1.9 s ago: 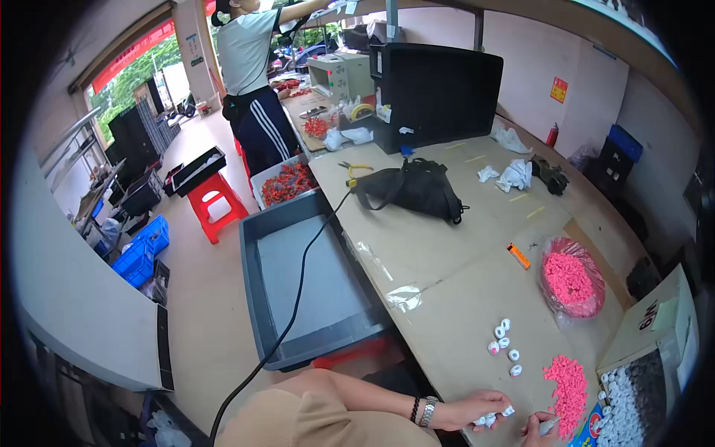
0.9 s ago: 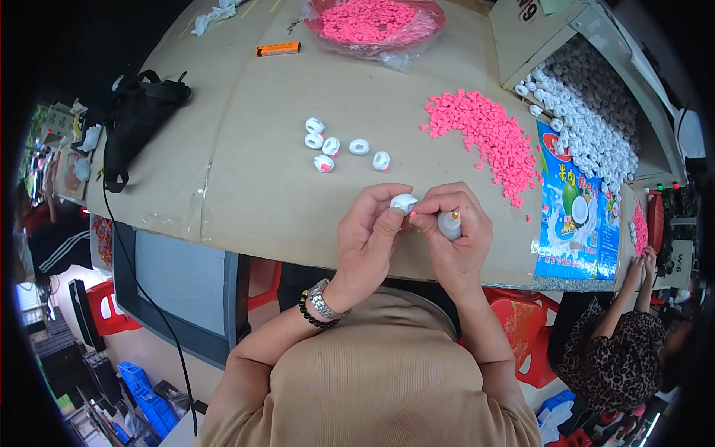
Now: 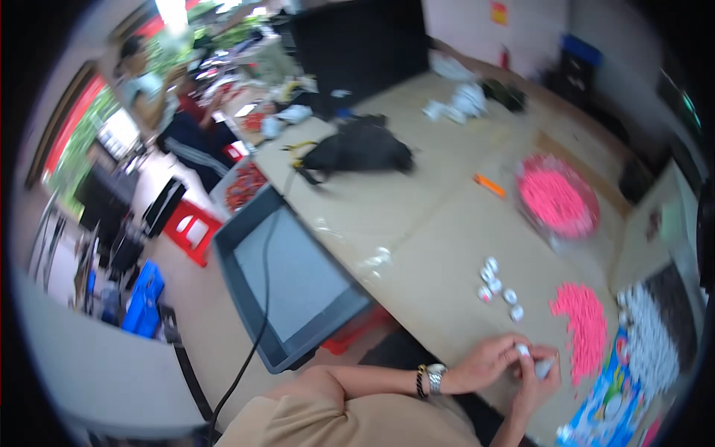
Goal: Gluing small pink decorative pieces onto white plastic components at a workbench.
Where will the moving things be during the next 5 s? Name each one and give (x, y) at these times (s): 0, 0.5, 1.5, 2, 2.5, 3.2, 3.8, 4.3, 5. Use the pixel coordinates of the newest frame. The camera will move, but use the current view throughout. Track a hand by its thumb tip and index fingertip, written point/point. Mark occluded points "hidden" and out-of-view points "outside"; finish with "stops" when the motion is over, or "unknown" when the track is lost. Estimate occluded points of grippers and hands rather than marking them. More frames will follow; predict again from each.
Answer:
small glue bottle: (543, 368) (547, 362) (551, 370) (555, 376) (552, 386) (553, 385) (563, 394) (565, 392) (559, 375)
white plastic component: (522, 350) (525, 345) (513, 289) (523, 277) stops
white plastic component: hidden hidden hidden hidden (520, 343) (519, 354) (522, 355) (525, 342) (549, 231)
handful of white plastic components: hidden hidden hidden (513, 344) (505, 360) (498, 370) (500, 371) (504, 358) (540, 241)
left hand: (519, 352)/(526, 346) (525, 349)/(529, 342) (509, 312)/(505, 300) (529, 331)/(533, 329) (515, 331)/(529, 343) (516, 342)/(531, 353) (518, 346)/(527, 354) (522, 334)/(530, 344) (553, 220)/(554, 224)
right hand: (522, 358)/(530, 358) (528, 349)/(535, 347) (535, 358)/(544, 350) (539, 362)/(546, 359) (533, 380)/(549, 366) (543, 383)/(564, 366) (559, 393)/(571, 392) (571, 393)/(576, 391) (568, 379)/(568, 370)

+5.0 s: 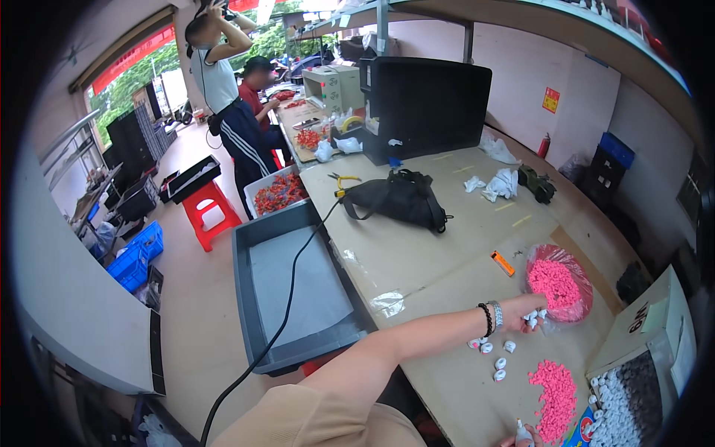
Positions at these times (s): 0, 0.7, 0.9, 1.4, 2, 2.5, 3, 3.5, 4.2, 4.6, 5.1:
small glue bottle: (523, 436) (523, 437) (524, 438) (523, 439) (523, 441) outside outside (514, 446) stops
white plastic component: (542, 313) (546, 309) (544, 313) (545, 312) (544, 312) (512, 397) (494, 411) (493, 414) stops
handful of white plastic components: (532, 320) (535, 315) (534, 317) (535, 317) (535, 318) (489, 409) (473, 424) stops
left hand: (547, 304)/(547, 308) (550, 304)/(545, 310) (549, 307)/(544, 312) (549, 306)/(544, 310) (548, 304)/(544, 309) (509, 391)/(516, 398) (492, 409)/(500, 410) (492, 413)/(497, 413) unknown
right hand: (531, 439)/(532, 433) (527, 440)/(533, 434) (527, 441)/(533, 435) (527, 443)/(534, 436) (528, 441)/(533, 436) outside outside outside stops

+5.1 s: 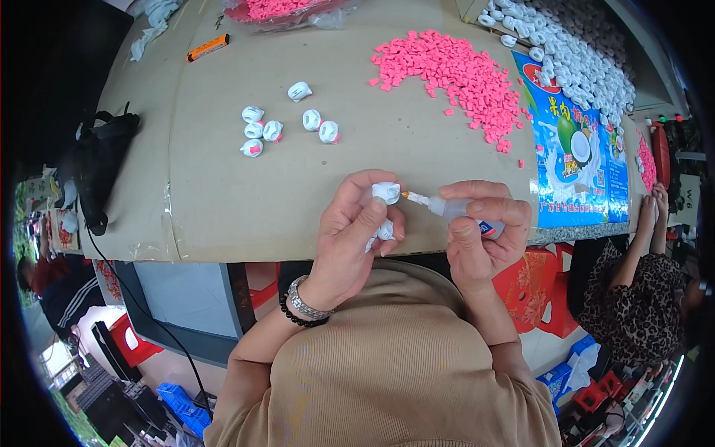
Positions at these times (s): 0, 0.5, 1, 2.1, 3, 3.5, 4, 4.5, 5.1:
small glue bottle: (464, 213) (470, 216) (465, 214) (462, 214) (465, 219) (473, 218) (528, 137) (485, 129) (456, 211)
white plastic component: (385, 192) (385, 192) (384, 192) (385, 192) (385, 193) (384, 196) (370, 192) (365, 198) (370, 194)
handful of white plastic components: (381, 232) (380, 231) (380, 232) (381, 232) (381, 232) (380, 234) (364, 235) (356, 241) (363, 228)
left hand: (382, 197)/(392, 180) (382, 197)/(391, 180) (382, 198)/(391, 179) (382, 198)/(390, 181) (382, 198)/(390, 181) (381, 201)/(389, 184) (363, 197)/(380, 179) (355, 202)/(373, 184) (367, 201)/(377, 180)
right hand: (456, 222)/(478, 207) (461, 224)/(485, 212) (453, 221)/(478, 209) (449, 224)/(475, 209) (452, 228)/(477, 212) (465, 228)/(491, 208) (508, 146)/(525, 126) (477, 134)/(484, 123) (409, 205)/(407, 197)

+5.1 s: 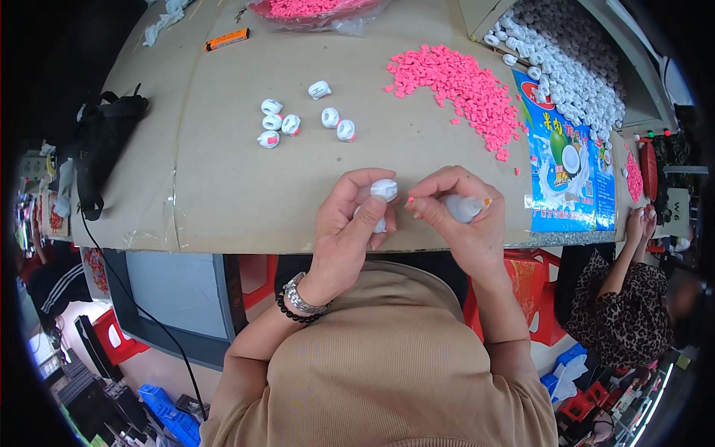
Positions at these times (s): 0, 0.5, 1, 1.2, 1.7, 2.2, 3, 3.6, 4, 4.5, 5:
small glue bottle: (464, 208) (447, 219) (448, 224) (448, 224) (462, 202) (457, 192) (465, 186) (377, 52) (235, 9) (161, 43) (167, 27)
white plastic component: (383, 190) (394, 204) (395, 209) (395, 208) (406, 189) (399, 187) (399, 192) (343, 177) (239, 167) (195, 160) (202, 149)
handful of white plastic components: (374, 222) (366, 221) (373, 221) (376, 220) (384, 220) (371, 206) (382, 229) (330, 219) (239, 208) (197, 187) (208, 182)
small pink decorative piece: (410, 200) (402, 211) (404, 213) (405, 211) (418, 191) (405, 194) (400, 192) (346, 177) (242, 167) (197, 159) (203, 147)
left hand: (381, 196)/(389, 178) (395, 214)/(396, 190) (394, 213)/(397, 193) (396, 211)/(400, 192) (388, 190)/(402, 178) (402, 191)/(404, 174) (389, 183)/(408, 188) (325, 169)/(351, 165) (224, 167)/(252, 154) (188, 165)/(202, 147) (193, 154)/(212, 140)
right hand: (420, 201)/(419, 194) (414, 209)/(425, 206) (409, 206)/(416, 202) (408, 206)/(416, 203) (421, 190)/(426, 183) (413, 191)/(420, 179) (423, 191)/(429, 180) (339, 70)/(329, 59) (210, 37)/(212, 36) (160, 56)/(154, 46) (167, 40)/(167, 28)

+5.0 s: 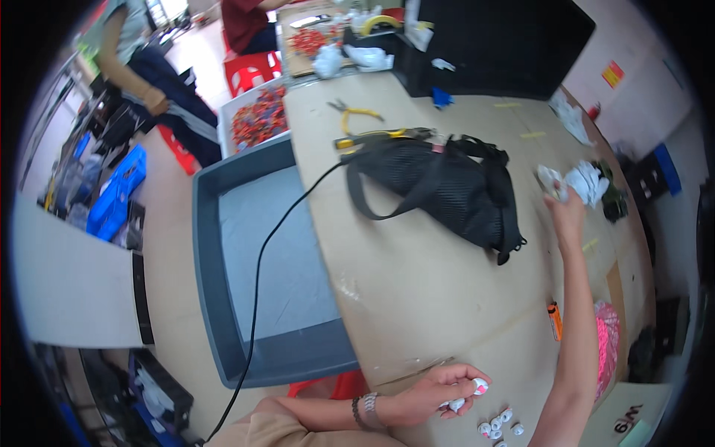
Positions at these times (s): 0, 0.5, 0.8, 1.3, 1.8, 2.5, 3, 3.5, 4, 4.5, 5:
small glue bottle: (561, 192) hidden outside outside outside outside outside outside stops
white plastic component: (479, 387) (492, 398) outside outside outside outside outside outside (514, 440) (535, 397) (535, 397)
handful of white plastic components: (454, 403) (461, 413) outside outside outside outside outside outside hidden hidden hidden
small white tissue: (549, 179) outside outside outside outside outside outside outside outside outside outside
small pink decorative piece: (481, 389) (493, 397) outside hidden hidden outside outside outside (509, 442) (524, 416) (537, 388)
left hand: (477, 386)/(486, 389) (487, 398)/(497, 400) outside outside outside outside outside outside (508, 441)/(509, 436) (524, 404)/(524, 399) (491, 430)/(500, 427)
right hand: (549, 201)/(558, 187) outside outside outside outside outside outside outside outside outside outside

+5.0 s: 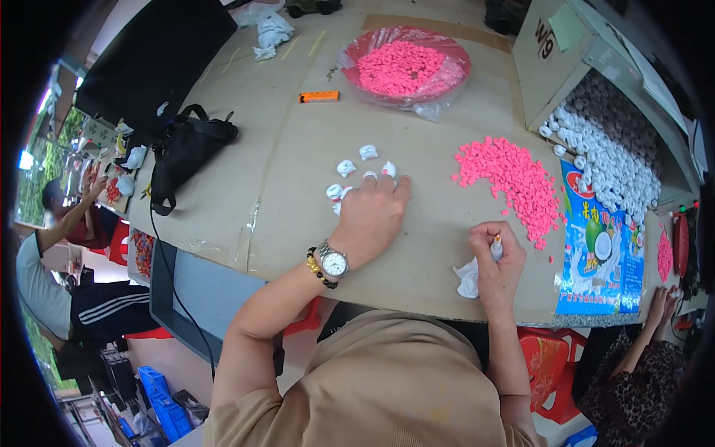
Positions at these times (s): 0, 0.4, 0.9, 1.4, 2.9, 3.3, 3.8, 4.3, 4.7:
small glue bottle: (496, 248) (490, 251) (518, 253) (476, 241) (497, 259) (520, 270) (511, 284) (507, 285) (505, 284)
handful of white plastic components: hidden hidden (416, 238) (384, 246) (410, 262) (419, 265) (428, 264) stops
small white tissue: (467, 278) (464, 270) (467, 260) (448, 240) (409, 128) stops
left hand: (392, 204)/(395, 194) (352, 168)/(348, 157) (427, 236)/(435, 211) (390, 243)/(397, 222) (412, 237)/(433, 239) (426, 243)/(443, 242) (437, 259)/(448, 250) (442, 264)/(446, 252) (443, 267)/(446, 254)
right hand: (477, 236)/(478, 235) (470, 246)/(470, 234) (499, 258)/(512, 228) (452, 243)/(460, 228) (482, 268)/(507, 247) (523, 279)/(532, 258) (503, 289)/(523, 274) (496, 291)/(517, 274) (493, 291)/(514, 275)

